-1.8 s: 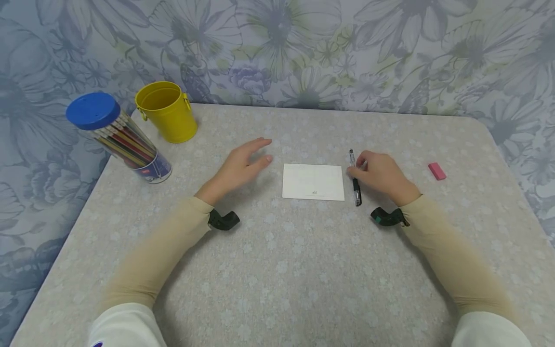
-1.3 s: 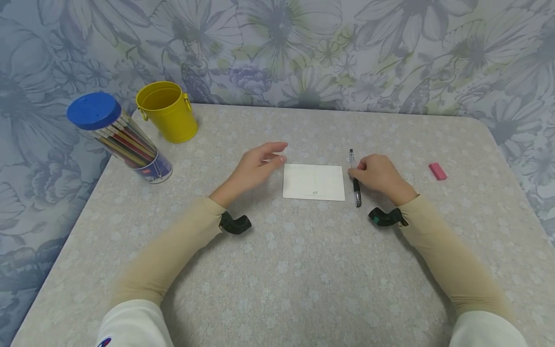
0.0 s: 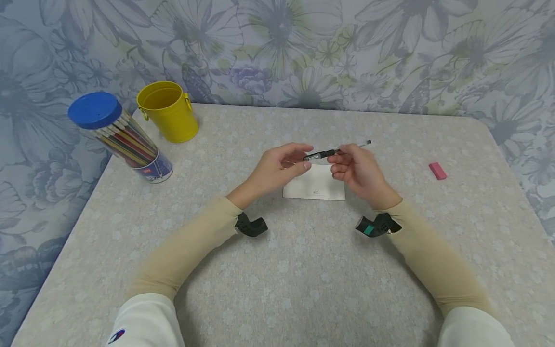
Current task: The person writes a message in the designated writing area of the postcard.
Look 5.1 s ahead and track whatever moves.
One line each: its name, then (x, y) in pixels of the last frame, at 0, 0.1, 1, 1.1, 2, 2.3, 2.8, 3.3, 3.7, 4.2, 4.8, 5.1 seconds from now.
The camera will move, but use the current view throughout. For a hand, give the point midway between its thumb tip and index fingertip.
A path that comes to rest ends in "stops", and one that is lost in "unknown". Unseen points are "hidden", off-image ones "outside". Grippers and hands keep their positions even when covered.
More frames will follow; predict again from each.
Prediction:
pen cap with black clip: (316, 156) (313, 156) (301, 153) (300, 154) (297, 153) (288, 152) (259, 151) stops
left hand: (304, 156) (304, 157) (298, 155) (298, 155) (293, 154) (285, 153) (259, 152) (255, 155) (254, 154) (254, 152) (273, 170) (277, 178)
right hand: (331, 151) (329, 151) (311, 155) (311, 156) (313, 155) (316, 153) (321, 151) (320, 150) (322, 150) (326, 147) (322, 144) (318, 146)

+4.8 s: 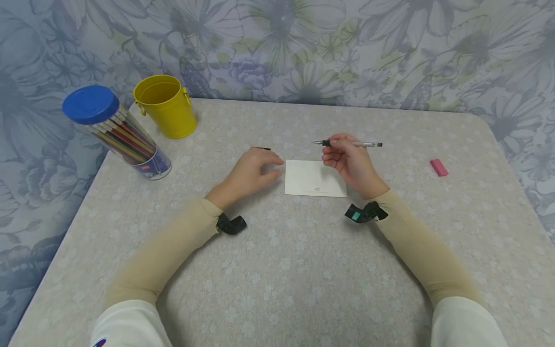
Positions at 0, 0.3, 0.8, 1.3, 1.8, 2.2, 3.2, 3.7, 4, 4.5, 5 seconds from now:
clear pen with black grip: (348, 144) (345, 143) (331, 149) (319, 156) stops
left hand: (274, 167) (278, 176) (280, 180) stops
right hand: (324, 141) (320, 142) (304, 153) (295, 161) stops

